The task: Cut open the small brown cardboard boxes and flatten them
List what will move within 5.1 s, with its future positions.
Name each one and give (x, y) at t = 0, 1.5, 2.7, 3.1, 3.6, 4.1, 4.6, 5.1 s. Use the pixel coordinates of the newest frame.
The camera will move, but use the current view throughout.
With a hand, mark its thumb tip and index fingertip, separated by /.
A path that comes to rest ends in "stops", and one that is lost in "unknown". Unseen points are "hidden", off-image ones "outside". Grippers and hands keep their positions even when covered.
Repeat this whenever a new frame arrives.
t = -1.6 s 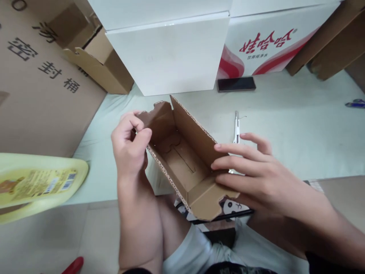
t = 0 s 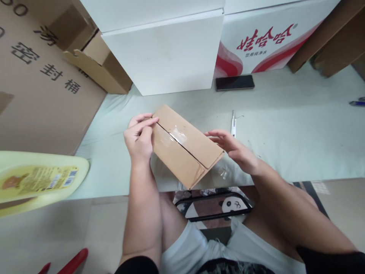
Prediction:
small brown cardboard box: (184, 146) (203, 124) (206, 129) (209, 128) (206, 129) (212, 129) (192, 123) (200, 113)
silver utility knife: (233, 126) (233, 126) (253, 104) (248, 129) (236, 133) (246, 122) (250, 117) (264, 109)
right hand: (223, 152)/(207, 135) (221, 145)/(211, 127) (253, 114)/(250, 105) (245, 133)/(236, 126) (230, 137)/(221, 135) unknown

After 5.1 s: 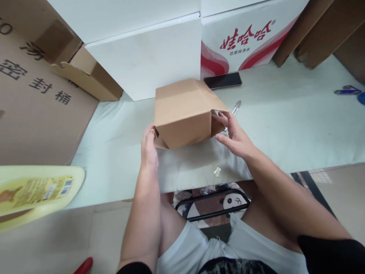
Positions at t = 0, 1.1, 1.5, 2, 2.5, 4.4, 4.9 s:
small brown cardboard box: (187, 114) (187, 114) (194, 117) (195, 137) (189, 137) hidden hidden
right hand: (213, 136)/(213, 111) (229, 118)/(223, 120) (230, 115)/(224, 116) (235, 120)/(228, 117) (237, 119)/(228, 119) unknown

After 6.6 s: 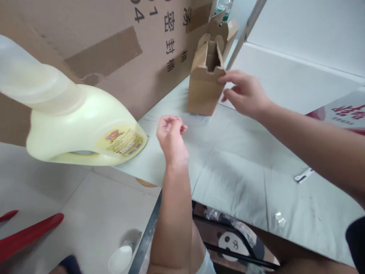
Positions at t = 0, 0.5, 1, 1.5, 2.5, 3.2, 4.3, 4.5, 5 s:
small brown cardboard box: (205, 78) (288, 181) (324, 175) (323, 170) (320, 174) (299, 171) (271, 162) (279, 162) outside
left hand: (180, 119)/(174, 122) (273, 131)/(256, 120) (281, 135)/(264, 133) (275, 143)/(264, 115) (273, 141)/(260, 122) (274, 143)/(262, 122) (240, 132)/(247, 123) (238, 127)/(240, 118) unknown
right hand: (225, 90)/(216, 84) (362, 246)/(340, 242) (342, 214)/(356, 220) (333, 195)/(344, 193) (334, 200)/(341, 202) (309, 205)/(313, 188) (282, 194)/(275, 164) (294, 199)/(293, 166) outside

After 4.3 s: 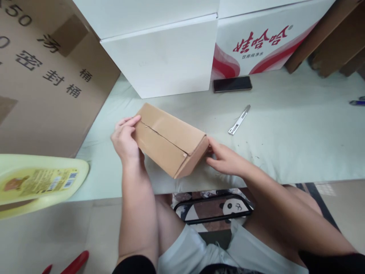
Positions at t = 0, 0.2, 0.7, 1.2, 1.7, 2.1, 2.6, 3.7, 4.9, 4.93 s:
small brown cardboard box: (170, 141) (163, 142) (195, 121) (198, 129) (200, 130) (200, 131) (206, 131) (207, 131) (203, 131) (203, 131)
silver utility knife: (239, 120) (239, 120) (239, 120) (239, 120) (240, 119) (243, 102) (256, 98) (243, 123) (232, 135) (232, 136)
left hand: (134, 129)/(137, 117) (124, 128)/(129, 117) unknown
right hand: (206, 159)/(196, 136) (205, 162)/(195, 133) (220, 156)/(210, 126) (216, 143)/(208, 133) (231, 130)/(232, 129) (243, 115)/(247, 111) (264, 112)/(296, 96) (249, 124)/(255, 131) (236, 140)/(240, 149) (236, 140)/(240, 150)

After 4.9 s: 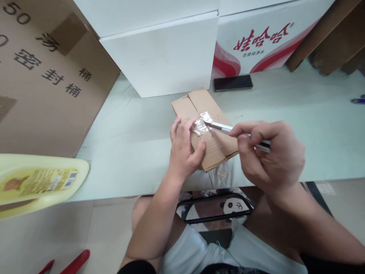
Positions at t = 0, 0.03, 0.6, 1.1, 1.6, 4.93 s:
small brown cardboard box: (204, 129) (204, 129) (207, 129) (205, 129) (176, 125) (208, 137)
silver utility knife: (234, 133) (234, 134) (241, 137) (258, 97) (245, 114) hidden
left hand: (206, 143)/(197, 121) (206, 143)/(197, 121) (206, 141)/(198, 121) (193, 138)/(198, 123) (166, 133)/(160, 122) unknown
right hand: (238, 138)/(242, 147) (238, 139)/(242, 148) (245, 142)/(253, 155) (268, 118)/(259, 127) (232, 131)/(230, 125) (276, 107)/(244, 112)

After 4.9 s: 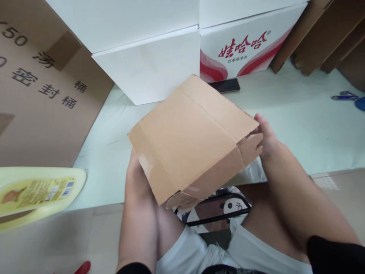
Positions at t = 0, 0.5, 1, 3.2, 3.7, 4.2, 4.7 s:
small brown cardboard box: (193, 141) (209, 174) (188, 142) outside (346, 6) hidden hidden
right hand: (253, 111)/(229, 115) (225, 130)/(222, 134) (248, 109)/(229, 118) (357, 26)/outside unknown

